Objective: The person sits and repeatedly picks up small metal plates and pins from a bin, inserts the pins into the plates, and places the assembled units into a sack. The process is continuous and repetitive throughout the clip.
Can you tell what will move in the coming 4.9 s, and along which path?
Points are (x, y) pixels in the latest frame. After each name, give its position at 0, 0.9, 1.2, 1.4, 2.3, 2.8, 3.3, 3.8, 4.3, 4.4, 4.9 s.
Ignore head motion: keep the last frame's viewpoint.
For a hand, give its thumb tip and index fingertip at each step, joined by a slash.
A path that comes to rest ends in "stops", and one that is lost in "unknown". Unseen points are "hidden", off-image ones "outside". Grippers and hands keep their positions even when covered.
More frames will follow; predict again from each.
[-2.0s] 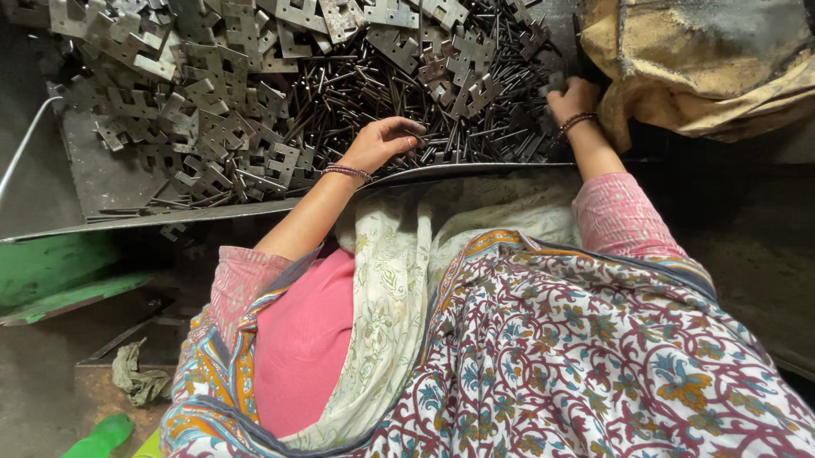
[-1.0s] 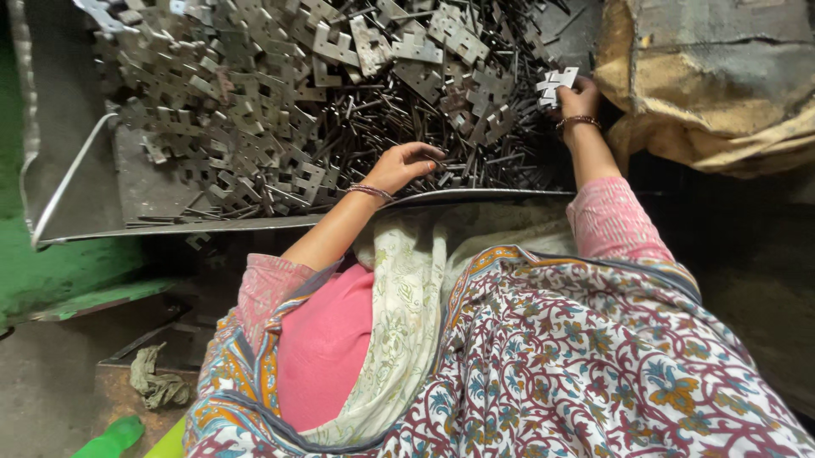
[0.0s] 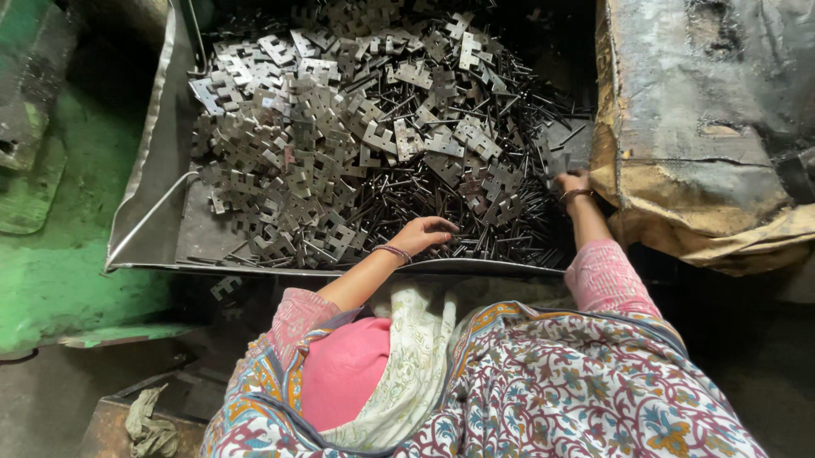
notched metal hinge plate: hidden hidden hidden hidden (355, 147) (454, 215) (444, 232) (447, 230) (433, 203) (424, 184) (429, 213)
left hand: (448, 236)/(456, 230) (445, 229)/(453, 220) (443, 210)/(455, 195) (425, 193)/(435, 181) (355, 154)/(358, 143) (449, 216)/(447, 210) (437, 233)/(442, 225) (439, 232)/(435, 231) (429, 205)/(427, 201) (431, 197)/(431, 193) (435, 215)/(437, 216)
right hand: (552, 169)/(565, 159) (526, 238)/(522, 228) (526, 244)/(525, 237) (525, 244)/(524, 239) (522, 248)/(519, 244) (523, 248)/(521, 244) (523, 246)/(521, 242) (524, 245)/(522, 242) (522, 242)/(522, 221) (522, 239)/(523, 219) (498, 221)/(511, 203)

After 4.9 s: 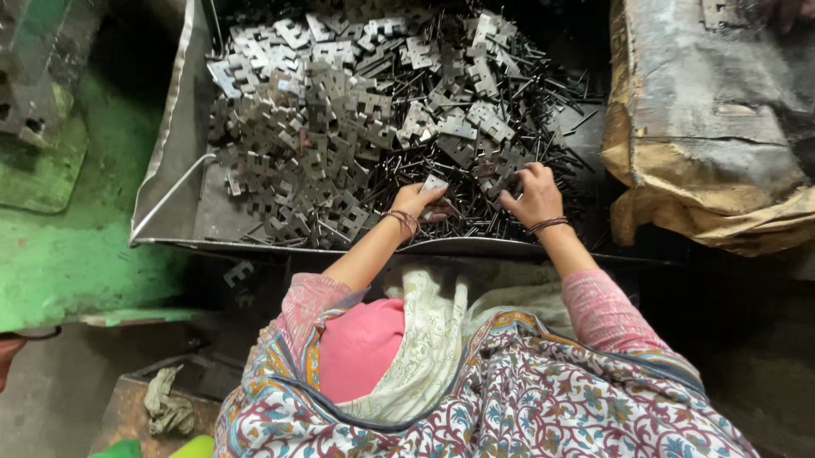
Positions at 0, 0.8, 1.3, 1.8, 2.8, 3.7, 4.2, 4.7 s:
notched metal hinge plate: (434, 188) (436, 191) (442, 198) (444, 189) (447, 185) (713, 118) (740, 116) (740, 116)
notched metal hinge plate: (506, 183) (472, 193) (452, 200) hidden hidden hidden hidden hidden
left hand: (441, 190)/(442, 192) (444, 202)/(445, 194) (440, 185)/(448, 205) (444, 191)/(451, 191) (439, 191)/(443, 185) (437, 196)/(447, 196) (430, 169)/(432, 156) (369, 135)/(379, 120)
right hand: (503, 196)/(517, 179) (466, 199)/(480, 202) (445, 194)/(460, 202) (460, 197)/(460, 195) (450, 188)/(449, 187) (714, 125)/(721, 124) (609, 169)/(605, 166) (505, 224)/(503, 218)

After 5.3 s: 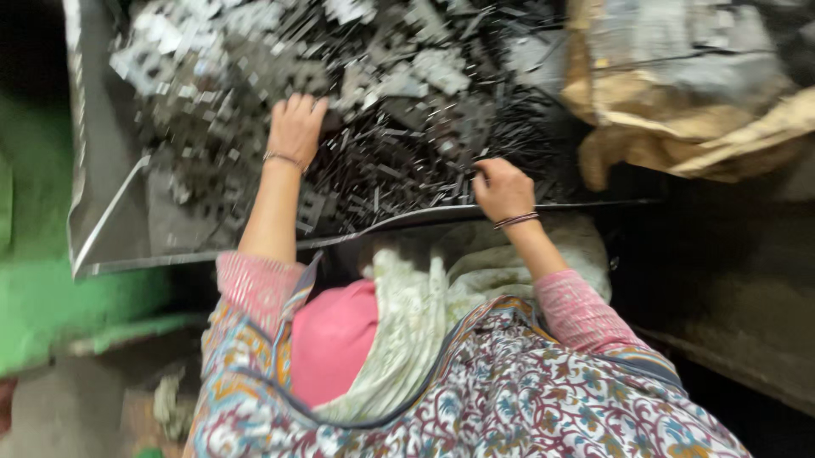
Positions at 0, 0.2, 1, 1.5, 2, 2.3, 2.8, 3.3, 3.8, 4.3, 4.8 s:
notched metal hinge plate: hidden hidden (413, 130) (385, 111) (356, 92) (382, 127) (387, 162) stops
notched metal hinge plate: hidden hidden hidden hidden hidden hidden hidden (475, 130) (467, 120) (433, 142) (425, 140)
left hand: (312, 121)/(323, 101) (305, 95)/(306, 77) (398, 136)/(410, 121) (415, 120)/(424, 111) (368, 102)/(357, 85) (395, 137)/(390, 126) (401, 160)/(395, 148) (398, 157)/(393, 138) (388, 141)/(389, 133) (391, 143)/(390, 131) (387, 141)/(380, 129)
right hand: (479, 172)/(478, 164) (488, 154)/(489, 143) (489, 124)/(493, 121) (476, 124)/(493, 123) (467, 150)/(478, 153) (459, 149)/(471, 157) (462, 144)/(484, 121) (473, 131)/(496, 113) (460, 122)/(465, 116) (440, 160)/(430, 127) (414, 157)/(418, 124)

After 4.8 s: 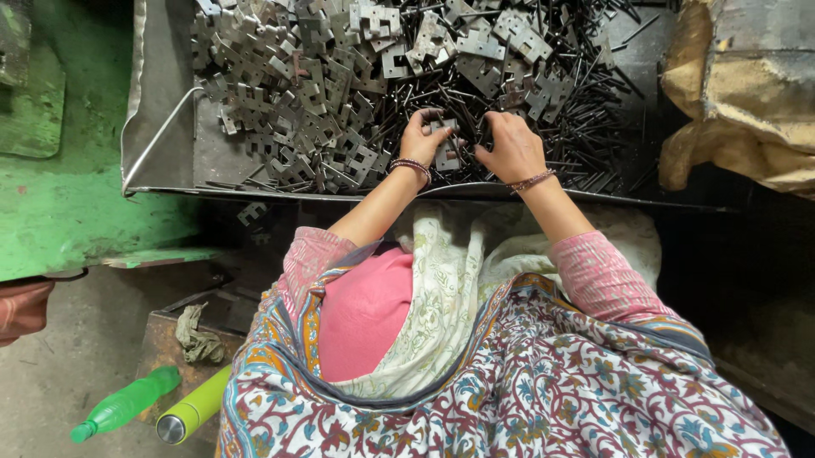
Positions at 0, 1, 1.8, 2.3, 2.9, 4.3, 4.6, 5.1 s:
notched metal hinge plate: (444, 144) (446, 132) (449, 144) (450, 128) (444, 120) hidden hidden hidden
left hand: (447, 127)/(441, 113) (439, 124)/(435, 98) (441, 117)/(448, 110) (442, 110)/(459, 118) (446, 125)/(445, 106) (432, 105)/(435, 92) (410, 67)/(418, 43) (360, 53)/(371, 32)
right hand: (477, 148)/(487, 113) (467, 148)/(481, 147) (488, 132)/(486, 123) (460, 158)/(445, 153) (447, 151)/(456, 120) (795, 3)/outside (550, 141)/(548, 131) (547, 142)/(543, 135)

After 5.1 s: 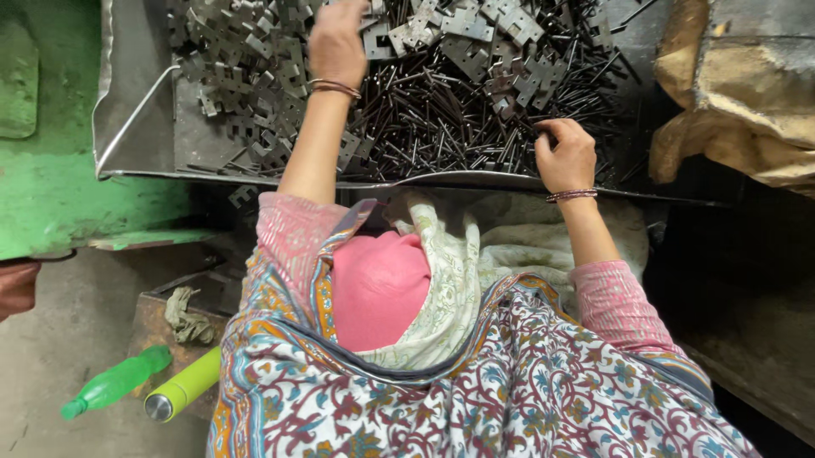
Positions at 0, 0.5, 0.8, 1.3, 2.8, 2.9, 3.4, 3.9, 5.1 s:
notched metal hinge plate: hidden (328, 51) (321, 53) hidden (454, 107) (456, 107) (450, 108) (448, 121) (453, 103)
left hand: (349, 29)/(361, 7) (333, 74)/(313, 40) (318, 60)/(306, 41) (439, 122)/(447, 118) (456, 115)/(454, 98) (461, 120)/(459, 103) (451, 122)/(456, 103) (447, 118)/(453, 104) (445, 100)/(455, 92)
right hand: (544, 132)/(540, 125) (544, 133)/(540, 125) (545, 132)/(541, 127) (547, 132)/(542, 125) (497, 126)/(494, 107) (482, 131)/(478, 114) (460, 118)/(465, 97) (536, 76)/(556, 70) (451, 128)/(464, 94)

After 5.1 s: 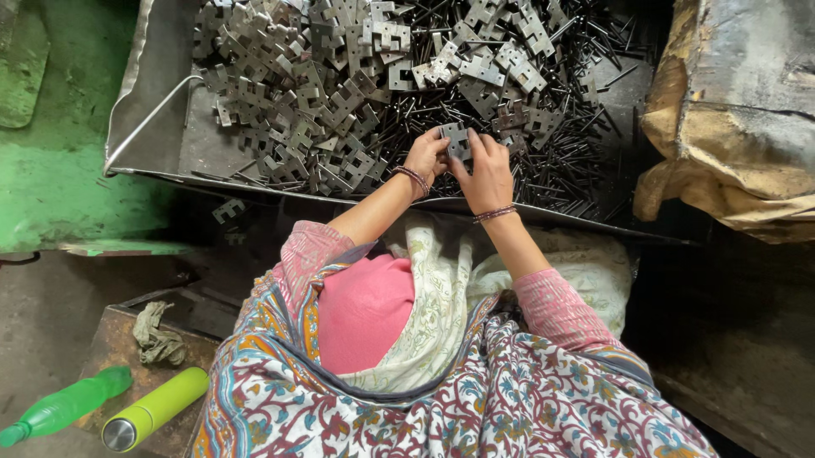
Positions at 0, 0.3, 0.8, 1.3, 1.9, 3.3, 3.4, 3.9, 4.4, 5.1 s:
notched metal hinge plate: hidden hidden hidden (357, 70) (443, 155) (447, 149) (448, 150) (446, 148) (444, 150) (454, 141)
left hand: (447, 139)/(457, 133) (454, 136)/(464, 126) (348, 101)/(340, 78) (345, 76)/(346, 65) (433, 155)/(429, 153) (446, 142)/(454, 135) (446, 142)/(454, 136) (454, 144)/(455, 134) (441, 119)/(458, 142) (455, 136)/(464, 135)

